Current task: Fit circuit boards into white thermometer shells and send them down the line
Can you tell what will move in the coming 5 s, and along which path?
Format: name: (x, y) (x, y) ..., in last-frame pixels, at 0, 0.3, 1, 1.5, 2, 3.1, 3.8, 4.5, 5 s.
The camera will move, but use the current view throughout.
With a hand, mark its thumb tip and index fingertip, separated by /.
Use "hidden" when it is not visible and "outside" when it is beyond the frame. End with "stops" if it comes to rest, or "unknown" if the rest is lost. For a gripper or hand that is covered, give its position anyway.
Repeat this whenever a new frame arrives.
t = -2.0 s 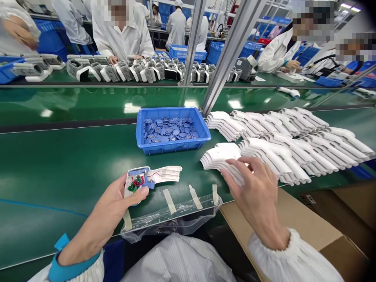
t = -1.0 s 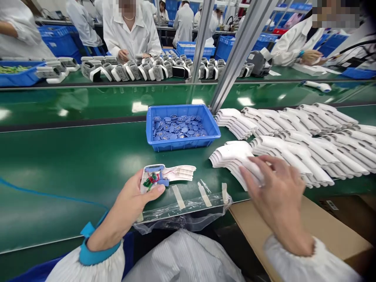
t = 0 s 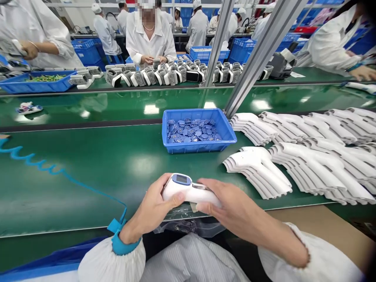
thermometer half with circuit board and display: (188, 185) (196, 189) (192, 191) (167, 188) hidden (133, 172) (146, 165) (167, 176) (188, 173)
white thermometer shell cover: (188, 193) (194, 199) (189, 201) (163, 194) hidden (136, 177) (144, 167) (166, 176) (188, 176)
small blue end cap: hidden hidden hidden hidden hidden hidden (171, 136) (180, 156) hidden
left hand: (186, 191)/(182, 180) (178, 200)/(177, 180) (170, 202)/(168, 183) (182, 194)/(173, 187) (174, 193)/(177, 190) (141, 181)/(137, 176) (152, 156)/(156, 157) (178, 169)/(174, 174) (191, 178)/(184, 177)
right hand: (196, 200)/(195, 186) (206, 191)/(201, 210) (196, 205)/(184, 203) (166, 172)/(168, 183) (162, 159)/(172, 184) (180, 128)/(178, 131) (167, 134)/(166, 132) (186, 159)/(178, 152) (191, 174)/(185, 164)

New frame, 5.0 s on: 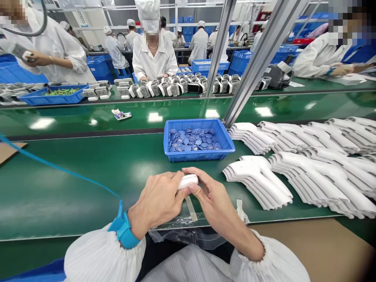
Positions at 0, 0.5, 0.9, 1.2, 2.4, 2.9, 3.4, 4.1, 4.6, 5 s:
thermometer half with circuit board and display: (185, 181) (174, 188) (169, 187) (161, 187) (138, 102) stops
white thermometer shell cover: (186, 184) (174, 192) (169, 190) (161, 190) (138, 101) stops
thermometer half with circuit board and display: (122, 114) (122, 114) (122, 114) (122, 114) (122, 114) (122, 114) (155, 107) (193, 192) (193, 191) (183, 173)
left hand: (190, 186)/(184, 185) (167, 172)/(162, 185) (164, 172)/(160, 182) (154, 156)/(157, 175) unknown
right hand: (190, 182)/(184, 172) (180, 197)/(177, 190) (174, 191)/(171, 200) (162, 195)/(164, 200) unknown

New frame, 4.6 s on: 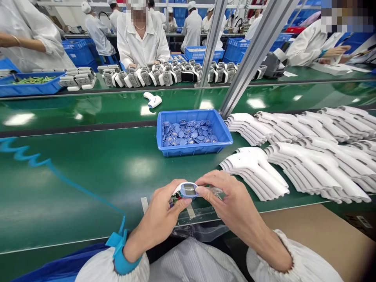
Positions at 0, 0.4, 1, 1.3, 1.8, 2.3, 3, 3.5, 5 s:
thermometer half with circuit board and display: (191, 191) (179, 172) (175, 174) (177, 184) (172, 184) (179, 185) hidden hidden (133, 165)
white thermometer shell cover: (254, 160) (254, 160) (254, 160) (254, 164) (212, 181) (180, 192) hidden hidden (142, 167)
left hand: (190, 195)/(193, 192) (175, 179)/(179, 173) (174, 175)/(170, 170) (174, 172)/(177, 179) (176, 174)/(182, 172) (188, 197)/(181, 184) (175, 197)/(179, 194) (176, 198)/(181, 197) (147, 170)/(144, 166)
right hand: (199, 186)/(196, 189) (202, 180)/(201, 187) (216, 179)/(220, 187) (252, 179)/(264, 170) (225, 192)/(226, 175) (189, 193)/(186, 185) (157, 166)/(169, 185) (158, 167)/(172, 187) (171, 134)/(172, 131)

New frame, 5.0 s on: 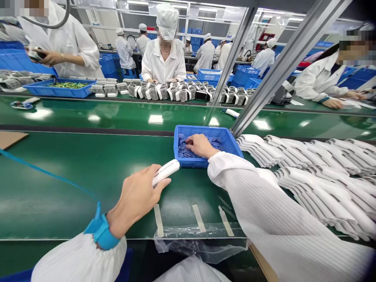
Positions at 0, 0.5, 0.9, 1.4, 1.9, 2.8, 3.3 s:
thermometer half with circuit board and display: (165, 171) (161, 186) (173, 181) (177, 185) (176, 182) (178, 197) (175, 200)
white thermometer shell cover: (166, 174) (160, 187) (178, 180) (179, 185) (180, 182) (181, 201) (177, 197)
small blue end cap: hidden (191, 141) (192, 169) (191, 160) (194, 167) (200, 197) (204, 215)
left hand: (166, 178)/(161, 173) (167, 173)/(166, 180) (186, 179)/(183, 173) (189, 173)/(183, 178) (188, 178)/(185, 172) (174, 174)/(170, 194) (160, 179)/(165, 192)
right hand: (185, 146)/(187, 144) (191, 140)/(188, 142) (195, 171)/(188, 169) (201, 162)/(192, 159) (198, 168)/(189, 164) (185, 206)/(180, 197) (190, 192)/(188, 219)

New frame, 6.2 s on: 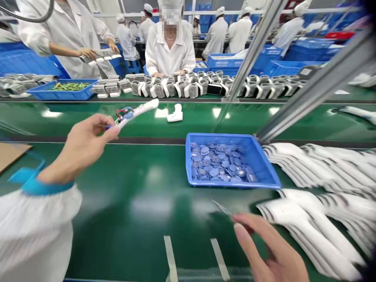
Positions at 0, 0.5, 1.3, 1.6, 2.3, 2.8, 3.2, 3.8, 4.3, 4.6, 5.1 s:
thermometer half with circuit board and display: (132, 114) outside (225, 232) (222, 233) (219, 228) (215, 218) (214, 219) (221, 231) (224, 232) (229, 239) (239, 244)
white thermometer shell cover: (300, 223) (300, 223) (300, 223) (300, 223) (300, 223) (300, 223) (294, 218) (232, 224) (216, 232) (219, 238) (224, 243)
left hand: (121, 128)/(117, 129) outside/(207, 277) (217, 228)/(220, 225) (217, 232)/(220, 229) (206, 218)/(204, 211) (198, 206)/(193, 197) (198, 209)/(190, 195) (208, 211)/(208, 204) (225, 252)/(217, 223) (225, 255)/(219, 224) (206, 243)/(205, 216)
right hand: (240, 233)/(236, 223) outside (238, 229)/(225, 214) (228, 223)/(227, 231) (302, 240)/(314, 227) (266, 235)/(262, 232) (303, 238)/(304, 220) (274, 250)/(272, 230) (222, 244)/(219, 230) (229, 263)/(218, 233) (236, 258)/(219, 239)

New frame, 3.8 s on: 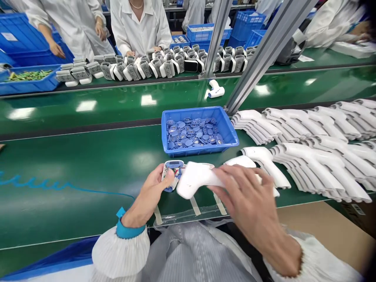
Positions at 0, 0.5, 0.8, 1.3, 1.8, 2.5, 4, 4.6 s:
thermometer half with circuit board and display: (177, 172) (190, 179) (192, 182) (198, 181) (197, 189) (190, 191) (194, 203) (182, 187)
white thermometer shell cover: (201, 177) (190, 186) (191, 189) (195, 191) (194, 197) (189, 197) (191, 210) (181, 193)
left hand: (174, 165)/(180, 165) (190, 192)/(188, 177) (191, 195)/(189, 177) (180, 193)/(178, 173) (183, 196)/(180, 175) (187, 200)/(177, 183) (176, 206)/(178, 184) (188, 199)/(189, 198)
right hand: (222, 183)/(223, 171) (190, 189)/(189, 182) (192, 197)/(187, 183) (193, 190)/(186, 185) (190, 199)/(186, 199) (187, 210)/(187, 208) (191, 232)/(181, 205) (170, 169)/(185, 187)

